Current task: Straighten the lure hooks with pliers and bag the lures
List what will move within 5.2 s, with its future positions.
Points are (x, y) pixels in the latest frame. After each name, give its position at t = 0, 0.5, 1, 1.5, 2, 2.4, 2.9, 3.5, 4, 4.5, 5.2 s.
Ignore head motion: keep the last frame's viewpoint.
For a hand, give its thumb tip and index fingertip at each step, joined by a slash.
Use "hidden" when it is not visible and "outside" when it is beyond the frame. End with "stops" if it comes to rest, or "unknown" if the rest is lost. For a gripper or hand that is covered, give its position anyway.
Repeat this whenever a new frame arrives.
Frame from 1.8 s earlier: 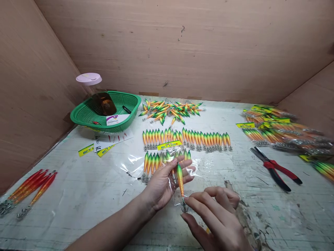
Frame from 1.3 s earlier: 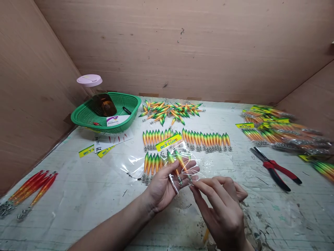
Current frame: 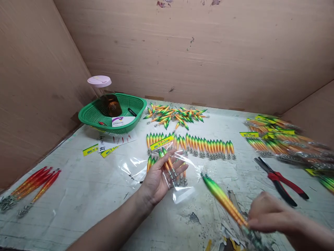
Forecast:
clear lure bag with yellow header: (169, 165) (174, 167) (175, 168) (165, 161) (171, 164) (176, 165) (202, 193) (204, 189) (204, 190) (201, 191) (202, 194)
green and orange squid lure: (170, 162) (179, 169) (178, 170) (166, 160) (172, 164) (177, 169) (201, 189) (202, 189) (203, 190) (202, 192) (203, 195)
green and orange squid lure: (225, 202) (186, 170) (183, 168) (171, 156) (176, 161) (182, 167) (206, 189) (207, 190) (208, 190) (206, 192) (208, 195)
green and orange squid lure: hidden hidden hidden (188, 168) (195, 183) (189, 169) (212, 191) (215, 194) (212, 191) (211, 193) (212, 195)
left hand: (170, 154)/(175, 150) (177, 160)/(185, 159) (179, 162)/(183, 159) (169, 154)/(171, 147) (176, 160)/(179, 155) (182, 165)/(186, 163) (216, 195)/(197, 174) (202, 211)/(212, 192) (199, 220)/(188, 193) (197, 224)/(188, 192) (198, 223)/(191, 191)
right hand: (264, 250)/(253, 230) (204, 198)/(194, 190) (203, 185)/(203, 191) (194, 183)/(189, 184) (210, 205)/(203, 203) (207, 190)/(208, 197) (229, 215)/(227, 223) (219, 213)/(216, 220) (208, 234)/(204, 240) (226, 242)/outside (225, 245)/outside

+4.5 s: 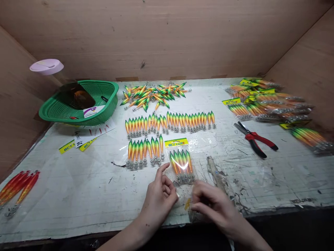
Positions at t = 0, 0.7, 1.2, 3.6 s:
clear lure bag with yellow header: (180, 162) (180, 165) (181, 162) (183, 174)
green and orange squid lure: (181, 163) (182, 165) (182, 162) (183, 175)
green and orange squid lure: (185, 162) (185, 164) (186, 161) (187, 175)
green and orange squid lure: (189, 162) (189, 164) (190, 161) (192, 174)
thin adhesive backing strip: (231, 244) (225, 241) (229, 235) (229, 235)
left hand: (176, 189)/(169, 166) (176, 189)/(170, 165) (174, 197)/(187, 198) (131, 180)/(123, 161)
right hand: (196, 198)/(201, 207) (196, 200)/(201, 209) (227, 193)/(212, 191) (203, 185)/(208, 193)

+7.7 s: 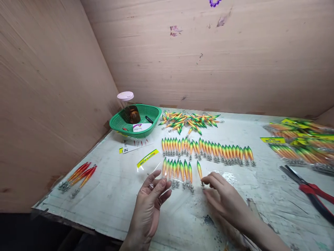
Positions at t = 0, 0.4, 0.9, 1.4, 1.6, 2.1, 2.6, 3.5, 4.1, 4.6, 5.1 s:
clear lure bag with yellow header: (156, 176) (175, 175) (179, 177) (186, 170) (181, 170) (179, 171) (184, 169) (176, 170) (171, 167) (167, 163) (169, 167)
green and orange squid lure: (199, 172) (202, 183) (207, 204) (206, 184) (204, 189) (219, 198) (200, 173) (179, 172) (170, 167) (162, 162) (167, 165)
green and orange squid lure: (190, 174) (190, 174) hidden hidden hidden hidden hidden hidden hidden (191, 171) (211, 193)
left hand: (169, 181)/(158, 173) (185, 180)/(175, 172) (189, 169)/(195, 175) (194, 167)/(204, 169) (186, 163)/(194, 163) (180, 162)/(192, 162) (189, 169)/(199, 166) (185, 167)/(194, 165) (172, 159)/(180, 153) (162, 155)/(169, 150) (168, 156)/(176, 152)

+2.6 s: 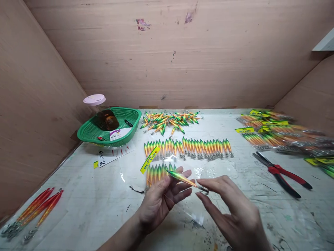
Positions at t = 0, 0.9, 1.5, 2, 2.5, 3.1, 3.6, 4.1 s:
clear lure bag with yellow header: (166, 178) (159, 179) (154, 175) (151, 171) (153, 176) (156, 177) (149, 172) (153, 175)
green and orange squid lure: (183, 179) (162, 181) (153, 175) (145, 170) (150, 173) (152, 178) (146, 172) (150, 175)
green and orange squid lure: hidden hidden hidden (177, 175) (198, 201) (157, 172) (151, 166) (155, 169)
left hand: (171, 176)/(182, 171) (168, 173)/(177, 169) (154, 167)/(163, 158) (143, 163)/(152, 155) (150, 164)/(160, 157) (157, 166)/(168, 160) (145, 160)/(152, 152) (151, 162)/(158, 156)
right hand: (205, 194)/(200, 186) (185, 191)/(176, 185) (192, 183)/(184, 177) (185, 193)/(180, 195) (227, 235)/(220, 210) (187, 185)/(173, 183) (182, 187)/(179, 191) unknown

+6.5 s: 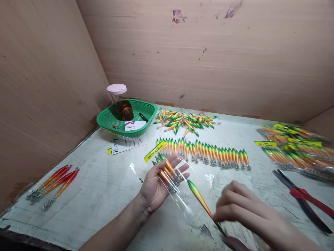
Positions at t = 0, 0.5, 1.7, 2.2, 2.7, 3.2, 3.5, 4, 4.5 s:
clear lure bag with yellow header: (168, 172) (172, 174) (163, 171) (169, 173) (176, 178) (185, 187) (185, 189) (185, 192) (197, 205)
green and orange squid lure: (162, 174) (166, 182) (158, 173) (163, 178) (169, 186) (177, 195) (178, 196) (178, 198) (189, 205)
green and orange squid lure: (166, 171) (171, 179) (161, 169) (167, 175) (173, 183) (182, 193) (182, 193) (183, 197) (193, 203)
green and orange squid lure: (171, 169) (175, 176) (166, 166) (171, 172) (178, 181) (186, 191) (187, 192) (188, 194) (197, 201)
green and orange squid lure: hidden (181, 171) (169, 164) (175, 169) (182, 178) (191, 188) (192, 189) (193, 191) (201, 197)
green and orange squid lure: hidden hidden (201, 196) (184, 173) (187, 176) (198, 188) (199, 190) (198, 190) (205, 196)
left hand: (167, 160)/(175, 154) (174, 166)/(177, 157) (165, 159)/(167, 150) (172, 164)/(174, 155) (181, 173)/(189, 170) (191, 184)/(195, 178) (190, 183)/(198, 182) (190, 184)/(198, 185) (199, 190)/(206, 195)

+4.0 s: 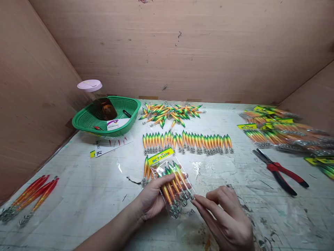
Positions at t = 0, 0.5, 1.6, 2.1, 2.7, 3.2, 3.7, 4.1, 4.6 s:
clear lure bag with yellow header: (171, 183) (182, 194) (180, 184) (179, 182) (179, 182) (178, 179) stops
green and orange squid lure: (164, 190) (175, 195) hidden hidden hidden hidden hidden hidden hidden
green and orange squid lure: (169, 188) (179, 192) hidden hidden hidden hidden hidden hidden hidden
green and orange squid lure: (174, 185) (182, 189) hidden hidden hidden hidden hidden hidden hidden
green and orange squid lure: (178, 181) (186, 186) hidden hidden hidden hidden hidden hidden hidden
green and orange squid lure: (183, 179) (189, 184) (189, 182) (189, 180) (189, 180) (189, 179) (188, 176) stops
left hand: (175, 175)/(183, 175) (184, 179)/(191, 183) (180, 212)/(189, 180) (181, 205)/(191, 183) (173, 212)/(186, 186) (180, 202)/(186, 181) (177, 199)/(185, 181) (185, 198)/(188, 179) (183, 195)/(189, 177)
right hand: (201, 201)/(196, 199) (208, 203)/(203, 207) (196, 204)/(192, 209) (197, 200)/(191, 204) (197, 199)/(194, 206) (197, 198)/(197, 208) (192, 197)/(184, 192) (195, 195)/(195, 204) (195, 195)/(195, 205)

